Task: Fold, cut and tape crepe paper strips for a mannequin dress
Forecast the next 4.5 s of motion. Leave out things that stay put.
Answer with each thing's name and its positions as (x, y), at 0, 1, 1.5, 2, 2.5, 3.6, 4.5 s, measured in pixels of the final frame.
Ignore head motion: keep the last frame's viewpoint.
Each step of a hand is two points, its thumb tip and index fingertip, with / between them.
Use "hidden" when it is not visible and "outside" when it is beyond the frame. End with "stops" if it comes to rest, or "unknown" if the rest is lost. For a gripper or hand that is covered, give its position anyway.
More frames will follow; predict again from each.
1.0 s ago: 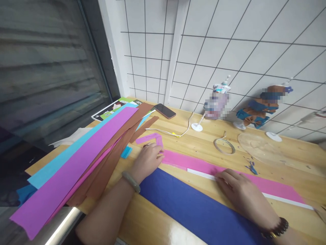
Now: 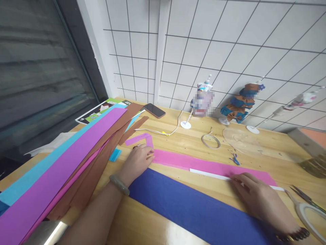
dark blue crepe paper sheet: (188, 208) (188, 208) (188, 208) (188, 208) (188, 208) (188, 208) (180, 203)
white tape backing strip: (222, 178) (221, 177) (244, 183) (250, 184) (207, 174) (214, 176) (227, 179)
small folded purple paper strip: (142, 137) (142, 137) (142, 137) (143, 138) (134, 136) (138, 135) (139, 134)
left hand: (151, 156)/(154, 154) (152, 155)/(154, 155) (152, 155)/(154, 153) (147, 149)/(153, 149) (142, 148)/(142, 147) (146, 145)/(148, 142) (168, 183)/(167, 174)
right hand: (234, 182)/(230, 179) (209, 175)/(205, 165) (204, 174)/(202, 176) (212, 178)/(210, 179) (213, 180)/(208, 175) (217, 187)/(212, 176) (192, 203)/(190, 197)

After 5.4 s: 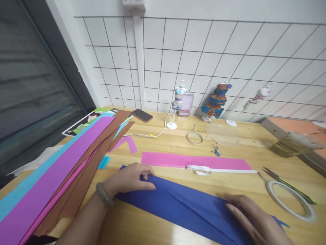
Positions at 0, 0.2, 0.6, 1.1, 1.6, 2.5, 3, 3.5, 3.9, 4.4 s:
dark blue crepe paper sheet: (187, 207) (188, 208) (198, 224) (201, 244) (119, 236) (120, 162) (122, 152) (119, 160) (115, 161) (87, 160)
left hand: (153, 187)/(154, 176) (153, 178)/(151, 174) (151, 187)/(147, 185) (155, 242)/(151, 239) outside (111, 157)/(104, 144) (133, 161)/(137, 155) (115, 159)/(110, 149) (109, 151)/(105, 140) (87, 154)/(89, 140)
right hand: (230, 212)/(225, 201) (238, 213)/(235, 202) (253, 232)/(250, 232) unknown

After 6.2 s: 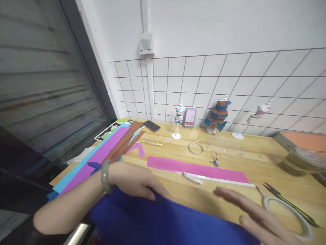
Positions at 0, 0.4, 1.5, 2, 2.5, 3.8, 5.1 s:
dark blue crepe paper sheet: (171, 223) (191, 217) (191, 219) (190, 217) (189, 213) (187, 210) (192, 215)
left hand: (154, 200)/(177, 204) (168, 186)/(175, 185) (140, 223)/(155, 222) (132, 217)/(144, 214) (135, 210)/(138, 211) (133, 203)/(131, 188) (129, 199)/(130, 187)
right hand: (235, 226)/(221, 202) (242, 213)/(233, 207) unknown

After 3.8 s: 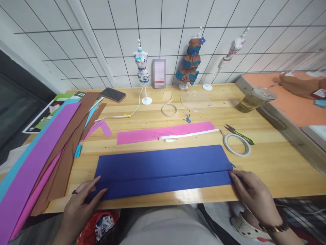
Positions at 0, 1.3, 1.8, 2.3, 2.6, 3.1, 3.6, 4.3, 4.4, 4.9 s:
left hand: (104, 191)/(101, 176) (99, 189)/(98, 176) (96, 191)/(97, 177) (97, 190)/(98, 178) (97, 189)/(98, 178) (98, 190)/(99, 178) (98, 189)/(99, 178) (98, 189)/(100, 179) (98, 190)/(100, 180) (128, 188)/(133, 177)

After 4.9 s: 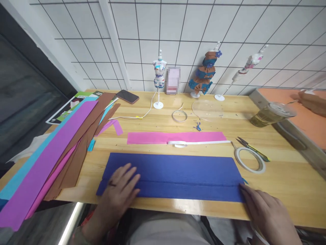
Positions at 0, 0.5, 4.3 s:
left hand: (135, 187)/(141, 177) (180, 222)/(186, 193) (136, 212)/(141, 186)
right hand: (244, 200)/(241, 189) (248, 199)/(244, 185) (217, 181)/(208, 166)

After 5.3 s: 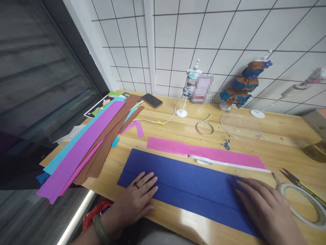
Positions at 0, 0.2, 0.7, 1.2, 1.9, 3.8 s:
left hand: (152, 203)/(160, 190) (154, 196)/(157, 186) (157, 196)/(154, 190) (158, 203)/(155, 199) (150, 193)/(152, 184) (147, 189)/(149, 179)
right hand: (241, 200)/(236, 185) (236, 220)/(227, 207) (226, 227)/(223, 218) (233, 236)/(230, 224) (241, 229)/(247, 233) unknown

